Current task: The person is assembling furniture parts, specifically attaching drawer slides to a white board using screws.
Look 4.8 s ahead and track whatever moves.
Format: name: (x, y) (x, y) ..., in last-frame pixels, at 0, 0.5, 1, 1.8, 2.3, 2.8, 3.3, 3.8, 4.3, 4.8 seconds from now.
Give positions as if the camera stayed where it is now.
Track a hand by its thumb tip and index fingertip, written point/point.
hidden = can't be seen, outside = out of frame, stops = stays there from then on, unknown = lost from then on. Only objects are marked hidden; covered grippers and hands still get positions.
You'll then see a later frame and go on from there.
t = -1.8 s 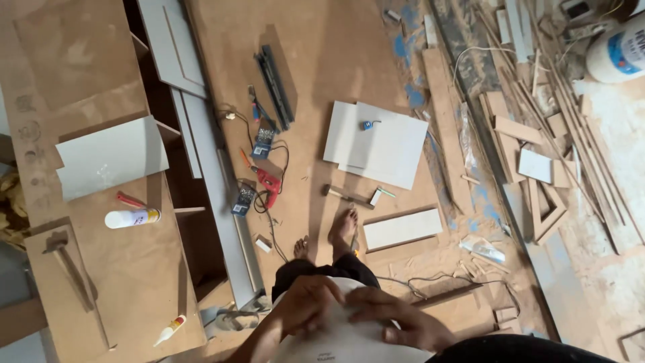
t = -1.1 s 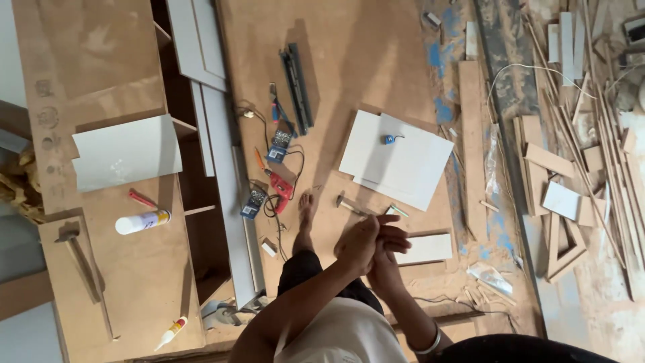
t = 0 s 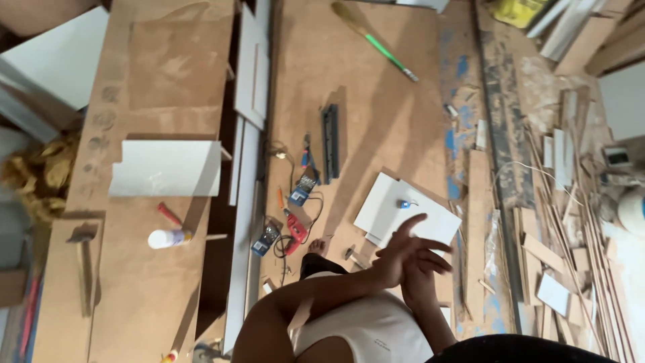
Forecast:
left hand: (410, 236)/(427, 219) (414, 227)/(447, 228) (435, 235)/(470, 236) (482, 258)/(505, 241) (480, 249)/(504, 240) (467, 240)/(497, 237) (436, 232)/(478, 234) (314, 293)/(318, 286) (309, 282)/(312, 280) (453, 250)/(486, 269)
right hand: (399, 258)/(397, 248) (421, 256)/(414, 247) (442, 265)/(428, 249) (467, 275)/(443, 252) (461, 284)/(445, 254) (460, 307)/(446, 259) (470, 316)/(450, 274) (493, 341)/(484, 309) (498, 340)/(493, 314) (513, 314)/(505, 292)

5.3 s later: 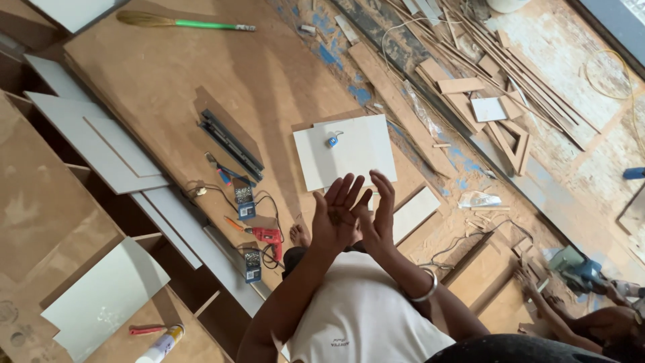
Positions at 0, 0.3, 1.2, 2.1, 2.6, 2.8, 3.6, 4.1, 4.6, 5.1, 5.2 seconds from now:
left hand: (316, 194)/(340, 180) (310, 199)/(321, 175) (259, 183)/(283, 169) (262, 186)/(289, 178) (271, 196)/(311, 169) (261, 192)/(303, 168) (270, 201)/(303, 179) (238, 207)/(261, 185) (221, 196)/(238, 178) (197, 102)/(229, 78) (195, 76)/(228, 54)
right hand: (359, 213)/(367, 180) (315, 208)/(313, 199) (286, 205)/(284, 192) (293, 204)/(291, 191) (298, 208)/(298, 199) (301, 214)/(300, 198) (292, 209)/(290, 207) (264, 229)/(266, 221) (244, 200)/(243, 201) (234, 119)/(237, 113) (232, 83)/(232, 81)

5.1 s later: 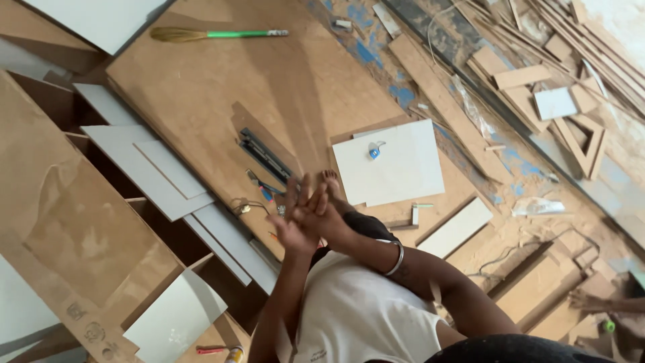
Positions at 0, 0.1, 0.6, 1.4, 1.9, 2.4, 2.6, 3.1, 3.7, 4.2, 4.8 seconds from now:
left hand: (265, 217)/(293, 179) (259, 182)/(291, 154) (241, 96)/(267, 51) (239, 27)/outside outside outside outside outside outside outside outside
right hand: (298, 216)/(298, 202) (296, 184)/(294, 174) (294, 115)/(284, 108) (276, 70)/(259, 76) outside/(163, 2) outside outside outside outside outside outside

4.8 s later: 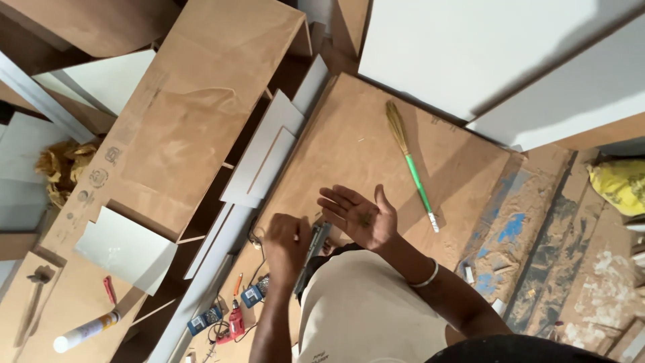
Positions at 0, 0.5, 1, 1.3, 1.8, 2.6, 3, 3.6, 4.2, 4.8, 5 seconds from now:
handful of small brass-colored screws: (364, 219) (329, 219) (314, 148) (312, 120) (306, 109) (336, 195) (358, 246) (361, 268) (345, 246) (331, 225) (331, 221)
left hand: (304, 219)/(300, 225) (316, 236)/(312, 228) (315, 160)/(310, 151) (317, 130)/(311, 125) (318, 124)/(307, 110) (346, 207)/(331, 200) (374, 264)/(365, 252) (368, 280)/(354, 275) (350, 259)/(331, 251) (339, 239)/(325, 233) (333, 230)/(326, 229)
right hand: (383, 182)/(334, 188) (353, 177)/(296, 186) (325, 106)/(274, 128) (316, 79)/(272, 112) (297, 76)/(262, 114) (318, 157)/(286, 204) (338, 204)/(309, 252) (333, 231)/(310, 283) (308, 213)/(289, 264) (303, 195)/(288, 247) (310, 199)/(290, 244)

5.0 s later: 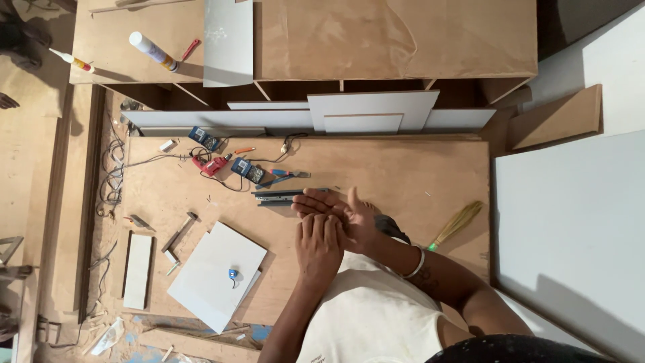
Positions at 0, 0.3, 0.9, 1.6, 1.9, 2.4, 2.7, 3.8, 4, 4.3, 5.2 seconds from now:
handful of small brass-colored screws: (345, 218) (350, 217) (362, 214) (363, 210) (363, 209) (364, 211) (367, 212) (369, 212) (368, 213) (370, 212) (370, 208)
left hand: (338, 223)/(335, 217) (340, 221)/(336, 215) (307, 183)/(296, 176) (358, 223)/(356, 211) (358, 223)/(355, 213) (359, 222)/(358, 215) (362, 222)/(360, 210) (363, 224)/(362, 217) (361, 222)/(361, 213) (368, 225)/(367, 215) (368, 226)/(366, 213)
right hand: (355, 189)/(307, 191) (348, 211)/(315, 189) (391, 175)/(331, 173) (393, 175)/(335, 168) (391, 176)/(332, 171) (391, 177)/(333, 173) (391, 177)/(333, 174) (392, 174)/(338, 173) stops

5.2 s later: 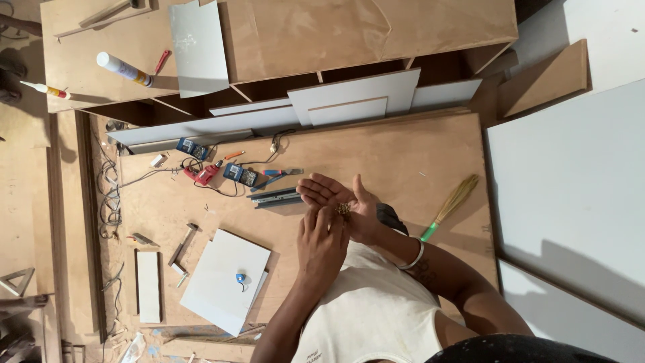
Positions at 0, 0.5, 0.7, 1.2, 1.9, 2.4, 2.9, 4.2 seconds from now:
left hand: (345, 227)/(340, 215) (334, 220)/(334, 212) (325, 212)/(321, 210) (274, 192)/(254, 178) (340, 232)/(337, 213) (331, 227)/(327, 213) (345, 226)/(343, 211) (349, 223)/(344, 210)
right hand: (361, 172)/(311, 175) (361, 170)/(310, 175) (364, 169)/(312, 175) (366, 162)/(309, 163) (364, 164)/(303, 159) (369, 164)/(310, 160) (371, 168)/(310, 166) (368, 170)/(310, 172)

